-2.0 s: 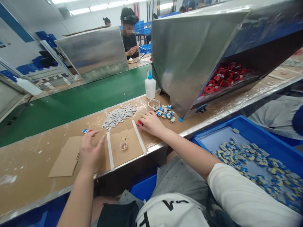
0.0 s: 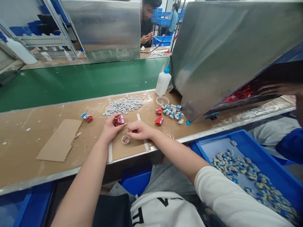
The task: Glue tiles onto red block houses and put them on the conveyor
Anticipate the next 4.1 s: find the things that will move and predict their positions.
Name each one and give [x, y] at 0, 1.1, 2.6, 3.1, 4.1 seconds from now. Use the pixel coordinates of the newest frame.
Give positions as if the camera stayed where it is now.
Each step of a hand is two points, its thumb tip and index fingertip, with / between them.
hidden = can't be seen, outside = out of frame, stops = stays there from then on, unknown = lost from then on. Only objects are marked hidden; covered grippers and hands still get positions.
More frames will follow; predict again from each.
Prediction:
thin glue applicator stick: [128, 134] [131, 123] [127, 135] stops
left hand: [126, 124]/[122, 116] [128, 125]/[123, 118] [120, 119]/[118, 114] [121, 122]/[115, 117] [120, 121]/[115, 117]
right hand: [126, 135]/[136, 134] [130, 120]/[136, 126] [122, 117]/[123, 115] [119, 120]/[117, 120] [119, 120]/[119, 120]

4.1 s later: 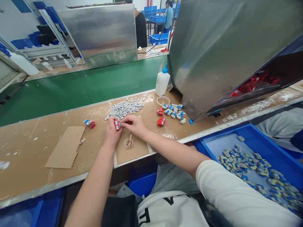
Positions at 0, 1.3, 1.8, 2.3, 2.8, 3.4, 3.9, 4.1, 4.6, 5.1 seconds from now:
left hand: [122, 125]/[117, 121] [118, 124]/[117, 117] [119, 127]/[119, 121] [119, 126]/[118, 120] [120, 127]/[119, 121] [119, 126]/[119, 118] [121, 126]/[122, 120] stops
right hand: [121, 124]/[121, 125] [120, 124]/[120, 125] [121, 127]/[120, 128] [121, 126]/[120, 127] [122, 127]/[121, 129] [121, 125]/[122, 126] [122, 127]/[124, 129] [122, 126]/[123, 128] [130, 138]/[136, 139] [130, 139]/[136, 138]

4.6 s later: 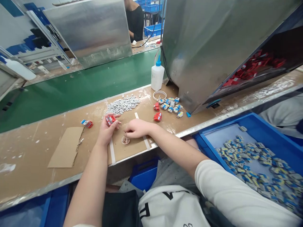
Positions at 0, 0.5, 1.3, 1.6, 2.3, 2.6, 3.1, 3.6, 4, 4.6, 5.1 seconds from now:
red block house: [110, 120] [115, 120] [119, 123] stops
thin glue applicator stick: [126, 136] [125, 136] [123, 117] [123, 119] [125, 137] [126, 136] [125, 115] [125, 115] [122, 118] stops
left hand: [119, 121]/[115, 115] [123, 124]/[117, 115] [128, 127]/[122, 119] stops
right hand: [126, 135]/[133, 136] [127, 136]/[132, 135] [123, 116]/[130, 120] [123, 119]/[130, 122] [127, 136]/[132, 134] [125, 133]/[132, 132] [125, 114]/[133, 118] [125, 114]/[133, 118] [123, 118]/[132, 121] stops

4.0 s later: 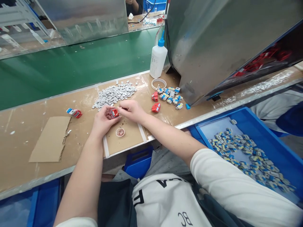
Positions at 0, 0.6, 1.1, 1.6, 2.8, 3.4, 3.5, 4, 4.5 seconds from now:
thin glue applicator stick: [116, 108] [116, 107] [117, 108] [117, 108] [117, 107] [121, 127] stops
left hand: [123, 118]/[115, 110] [123, 118]/[115, 111] [123, 117]/[115, 110] [122, 117]/[115, 110] [123, 118]/[116, 110] [119, 114]/[113, 113] [120, 115]/[114, 115] [122, 121]/[116, 118] [118, 119]/[113, 117]
right hand: [117, 108]/[127, 112] [117, 106]/[126, 111] [118, 108]/[128, 111] [119, 108]/[127, 111] [119, 107]/[128, 110] [112, 113]/[126, 113] [111, 107]/[123, 104] [109, 118]/[117, 110] [122, 97]/[116, 95]

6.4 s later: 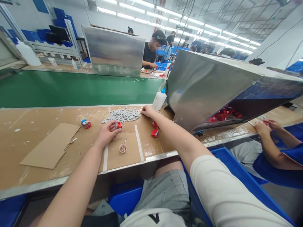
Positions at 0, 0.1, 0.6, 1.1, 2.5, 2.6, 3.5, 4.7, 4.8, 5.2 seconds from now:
red block house: [116, 126] [116, 125] [119, 126] [118, 131] [117, 125] [117, 124] [118, 131] [121, 133] [121, 133] [120, 135]
blue, yellow and grey tile piece: hidden hidden hidden [160, 124] [127, 119] [127, 120] [121, 128] [121, 128] [121, 128] [121, 131]
left hand: [123, 129]/[119, 124] [123, 130]/[119, 121] [123, 128]/[120, 127] [122, 132]/[120, 131] [122, 129]/[119, 122] [119, 127]/[120, 123] [117, 124]/[118, 131] [125, 134]/[119, 129] [125, 136]/[117, 131] [125, 136]/[114, 134]
right hand: [142, 112]/[142, 113] [141, 111]/[142, 112] [161, 110]/[159, 109] [159, 128]/[159, 126] [127, 123]/[126, 116] [127, 123]/[124, 117] [121, 130]/[117, 126] [120, 138]/[123, 131] [119, 137]/[124, 132] [120, 139]/[126, 134]

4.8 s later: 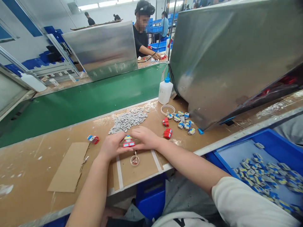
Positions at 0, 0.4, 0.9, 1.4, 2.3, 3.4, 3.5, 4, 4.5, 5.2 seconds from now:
red block house: [128, 144] [128, 146] [128, 141] [127, 140] [128, 132] [129, 135] [129, 139] [126, 143] [126, 143] [127, 135]
blue, yellow and grey tile piece: [128, 139] [129, 141] [128, 136] [127, 136] [128, 129] [129, 136] [129, 136] [126, 139] [126, 139] [126, 131]
left hand: [133, 147]/[125, 142] [134, 147]/[122, 146] [133, 143]/[124, 143] [130, 141]/[122, 142] [129, 136]/[123, 139] [129, 135]/[123, 140] [130, 137]/[124, 141] [130, 142]/[122, 145] [130, 142]/[123, 145] [132, 138]/[127, 126]
right hand: [128, 150]/[132, 141] [129, 150]/[135, 143] [128, 146]/[133, 140] [126, 145]/[133, 139] [127, 141]/[134, 136] [128, 139]/[134, 136] [128, 142]/[134, 139] [127, 147]/[131, 140] [128, 147]/[132, 141] [129, 137]/[127, 130]

